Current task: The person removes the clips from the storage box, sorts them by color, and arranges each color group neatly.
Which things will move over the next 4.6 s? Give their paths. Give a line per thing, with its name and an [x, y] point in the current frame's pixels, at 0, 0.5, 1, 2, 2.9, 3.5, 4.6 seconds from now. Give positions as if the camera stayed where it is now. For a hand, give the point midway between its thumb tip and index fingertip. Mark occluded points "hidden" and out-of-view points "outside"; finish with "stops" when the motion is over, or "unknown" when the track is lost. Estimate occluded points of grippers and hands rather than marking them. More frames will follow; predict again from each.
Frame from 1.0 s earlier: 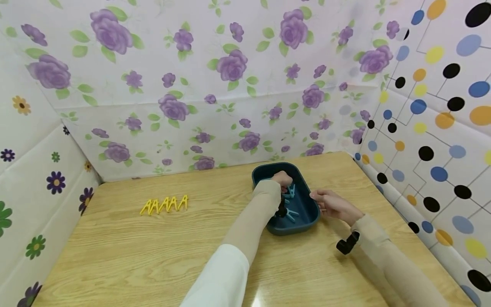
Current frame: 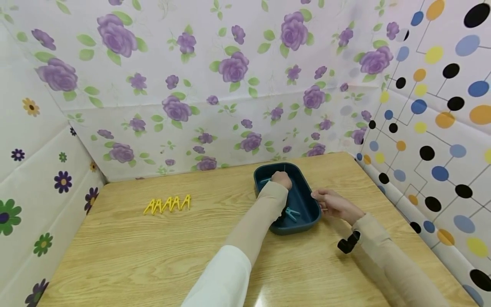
yellow clip: hidden hidden hidden [252, 171] [200, 192] [193, 198] [191, 201]

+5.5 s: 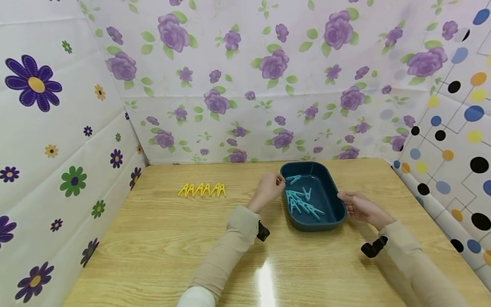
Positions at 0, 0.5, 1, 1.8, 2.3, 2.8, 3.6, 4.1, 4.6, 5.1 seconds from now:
turquoise clip: [307, 194] [307, 194] [307, 194] [307, 194] [304, 194] [308, 185] [251, 176] [195, 200] [174, 206] [174, 208]
left hand: [281, 181] [299, 180] [300, 182] [298, 187] [296, 192] [299, 187] [248, 182] [193, 206] [171, 208] [191, 200]

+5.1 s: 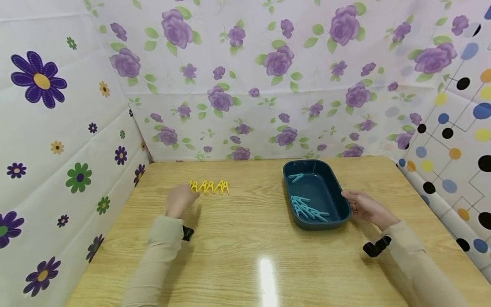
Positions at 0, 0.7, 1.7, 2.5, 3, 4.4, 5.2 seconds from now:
turquoise clip: [296, 177] [296, 177] hidden hidden [304, 169] [186, 204] [186, 205]
left hand: [195, 198] [294, 193] [296, 175] [297, 180] [297, 176] [183, 211] [182, 211]

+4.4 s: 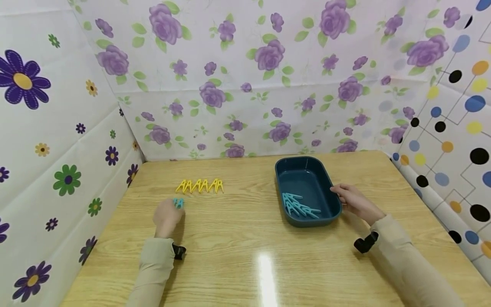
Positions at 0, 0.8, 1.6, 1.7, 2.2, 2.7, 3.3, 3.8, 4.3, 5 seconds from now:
turquoise clip: [292, 196] [292, 196] [292, 196] [292, 196] [292, 196] hidden hidden hidden [294, 177] [275, 161]
left hand: [178, 210] [177, 210] [229, 164] [238, 157] [279, 162] [293, 185] [298, 188] [297, 191] [297, 174] [272, 163]

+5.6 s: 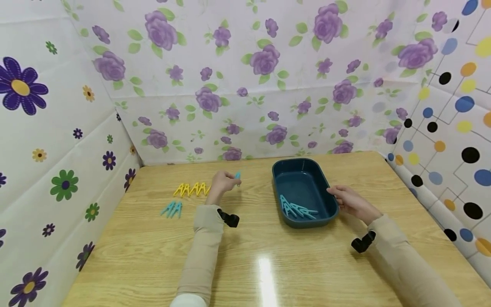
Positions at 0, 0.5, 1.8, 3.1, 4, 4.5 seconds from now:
turquoise clip: [238, 177] [215, 187] hidden [188, 210] stops
left hand: [237, 180] [212, 194] [207, 195] unknown

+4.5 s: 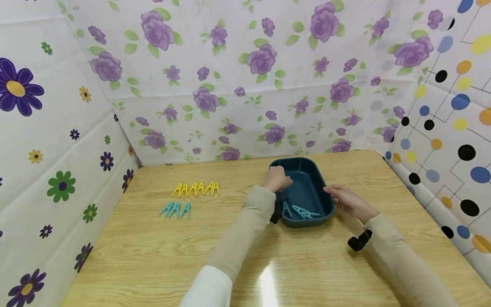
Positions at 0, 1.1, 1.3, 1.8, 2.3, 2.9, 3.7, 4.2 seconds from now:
turquoise clip: hidden [215, 181] [203, 189] [194, 205] stops
left hand: [284, 182] [213, 183] [202, 192] [193, 209] [194, 210] [228, 194] [281, 191] [292, 203]

